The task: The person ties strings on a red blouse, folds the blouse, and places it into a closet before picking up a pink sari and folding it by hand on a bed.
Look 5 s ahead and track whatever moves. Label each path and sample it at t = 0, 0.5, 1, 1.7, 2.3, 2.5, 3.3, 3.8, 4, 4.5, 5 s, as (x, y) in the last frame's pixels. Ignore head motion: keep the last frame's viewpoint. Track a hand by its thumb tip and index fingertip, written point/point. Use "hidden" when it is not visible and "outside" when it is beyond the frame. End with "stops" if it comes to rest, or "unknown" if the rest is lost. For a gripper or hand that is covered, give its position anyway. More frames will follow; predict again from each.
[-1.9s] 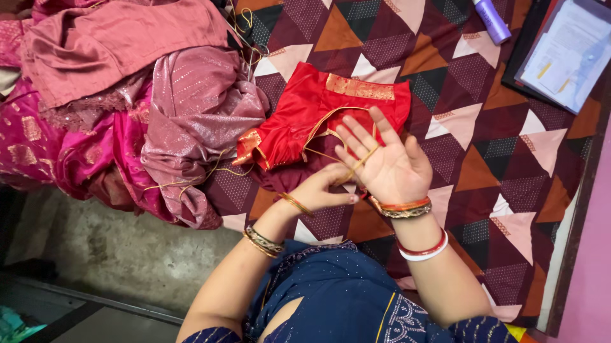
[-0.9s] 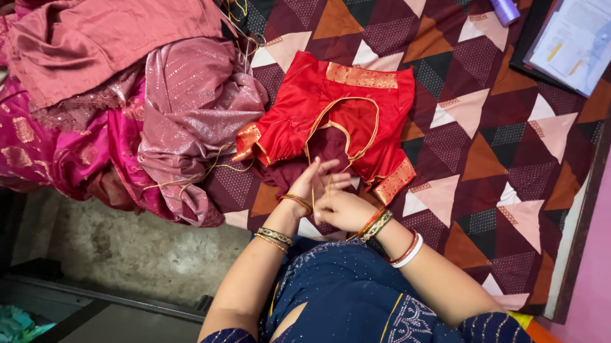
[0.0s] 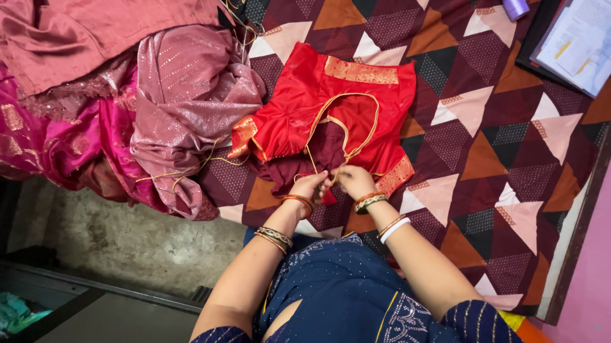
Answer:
red blouse with gold trim: (336, 107) (334, 107) (332, 107) (332, 105) (330, 105) (332, 105) (329, 116) stops
left hand: (324, 172)/(326, 182) (325, 177)/(333, 172) (323, 170)/(313, 145) (317, 174)/(307, 162) (319, 174)/(323, 176) (319, 177)/(322, 179) (325, 171)/(330, 171) (333, 174)/(333, 169) (323, 166)/(328, 167) (321, 158)/(324, 153) (320, 162)/(322, 160)
right hand: (335, 173)/(330, 173) (338, 165)/(336, 157) (370, 154)/(369, 148) (383, 173)/(377, 176) (393, 190)/(390, 190) (367, 185)/(371, 178) (343, 186)/(341, 180) (324, 158)/(328, 150) (334, 161)/(331, 152) (330, 161)/(331, 160) (324, 166)/(327, 147)

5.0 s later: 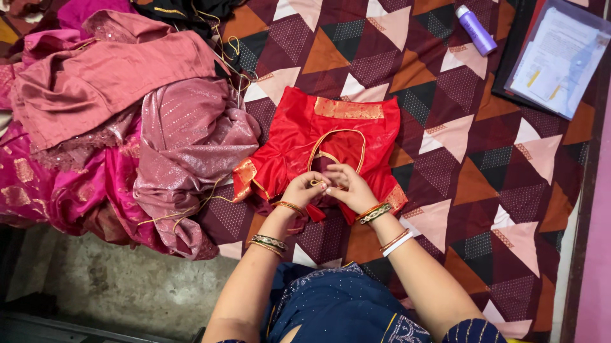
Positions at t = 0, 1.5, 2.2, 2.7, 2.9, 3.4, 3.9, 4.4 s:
red blouse with gold trim: (327, 141) (325, 142) (329, 146) (326, 150) (332, 164) (334, 165) (324, 169) (388, 83)
left hand: (325, 185)/(326, 183) (311, 187)/(313, 185) (266, 178)/(240, 166) (216, 169)/(217, 173) (224, 186)/(219, 195) (281, 152)/(270, 136) (257, 116)/(256, 121) (246, 101)/(247, 98)
right hand: (329, 190)/(330, 171) (363, 176)/(363, 175) (384, 181)/(403, 174) (417, 183)/(419, 184) (425, 195)/(424, 193) (384, 156)/(404, 140) (382, 138)/(383, 135) (519, 117)/(512, 131)

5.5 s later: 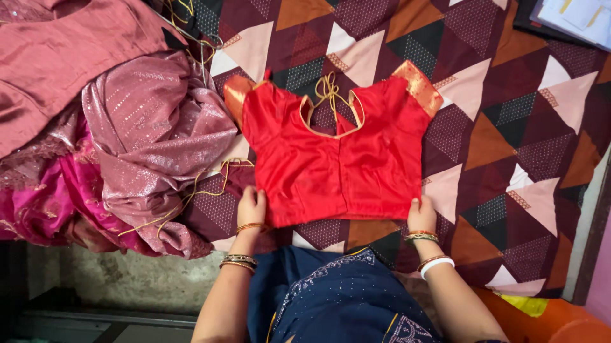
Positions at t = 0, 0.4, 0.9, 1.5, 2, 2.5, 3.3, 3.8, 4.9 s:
red blouse with gold trim: (339, 155) (323, 156) (318, 161) (346, 101) (362, 102) (318, 125) (320, 118) (342, 105) (362, 115)
left hand: (261, 191)/(257, 192) (236, 128)/(225, 117) (242, 107)/(224, 104) (217, 57)/(209, 52) (326, 127)/(309, 99) (274, 105)/(251, 82) (271, 107)/(253, 85) (275, 91)/(255, 71) (297, 154)/(286, 151)
right hand: (413, 196)/(417, 194) (414, 141)/(428, 131) (386, 94)/(400, 88) (469, 56)/(476, 55) (322, 76)/(328, 65) (310, 94)/(313, 92) (313, 75)/(313, 75) (393, 105)/(413, 83) (385, 137)/(400, 112)

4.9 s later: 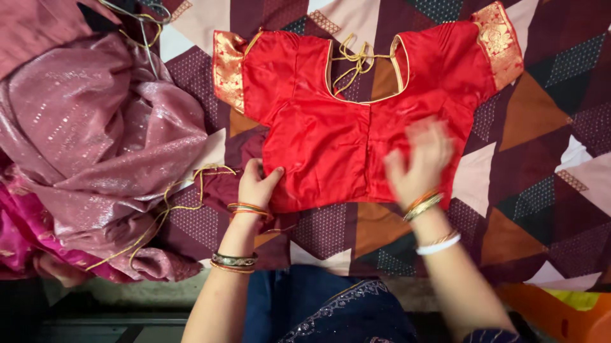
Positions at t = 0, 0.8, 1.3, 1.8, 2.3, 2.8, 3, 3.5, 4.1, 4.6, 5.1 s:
red blouse with gold trim: (363, 124) (348, 110) (373, 70) (433, 66) (435, 79) (367, 98) (354, 106) (359, 102) (374, 130) (375, 123) (360, 113)
left hand: (282, 169)/(269, 164) (264, 104)/(273, 98) (251, 45)/(231, 32) (427, 60)/(429, 40) (401, 144)/(375, 131) (309, 152)/(304, 133) (287, 151)/(285, 142) (296, 138)/(290, 108) (338, 163)/(335, 112) (409, 63)/(394, 25) (430, 93)/(438, 78)
right hand: (390, 155)/(412, 125) (301, 190)/(311, 142) (372, 140)/(358, 114) (450, 136)/(448, 135) (453, 150)/(460, 146) (374, 183)/(376, 175) (343, 197)/(340, 189) (438, 112)/(432, 107) (446, 158)/(460, 151) (483, 110)/(492, 104) (482, 91)/(507, 88)

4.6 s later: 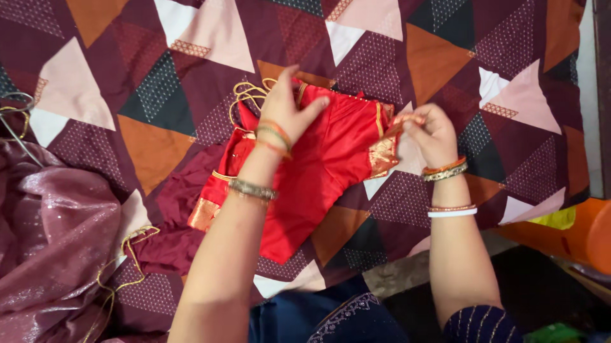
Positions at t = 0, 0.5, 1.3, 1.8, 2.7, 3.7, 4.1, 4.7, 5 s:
red blouse with gold trim: (307, 164) (290, 157) (288, 152) (311, 151) (281, 192) (282, 232) (286, 260) outside outside
left hand: (321, 100)/(295, 68) (351, 122)/(352, 108) (348, 163)/(348, 122) (352, 187)/(338, 142) (240, 209)/(221, 182) (256, 246)/(259, 245) (281, 269)/(280, 254) outside outside
right hand: (406, 123)/(412, 116) (400, 105)/(422, 98) (351, 134)/(374, 101) (408, 170)/(382, 159) (303, 240)/(276, 214) (262, 289)/(256, 246) (280, 329)/(282, 271) outside outside

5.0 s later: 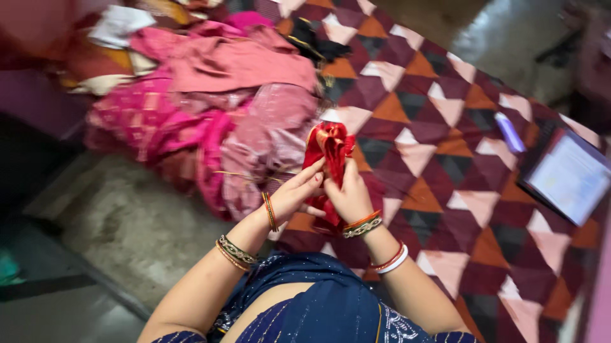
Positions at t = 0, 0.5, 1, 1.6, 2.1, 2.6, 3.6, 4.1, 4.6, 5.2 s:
red blouse with gold trim: (329, 162) (42, 160) outside outside outside hidden hidden hidden hidden hidden
left hand: (318, 175)/(325, 159) outside outside outside outside outside unknown
right hand: (328, 179)/(340, 157) (98, 132)/(74, 130) outside outside outside unknown

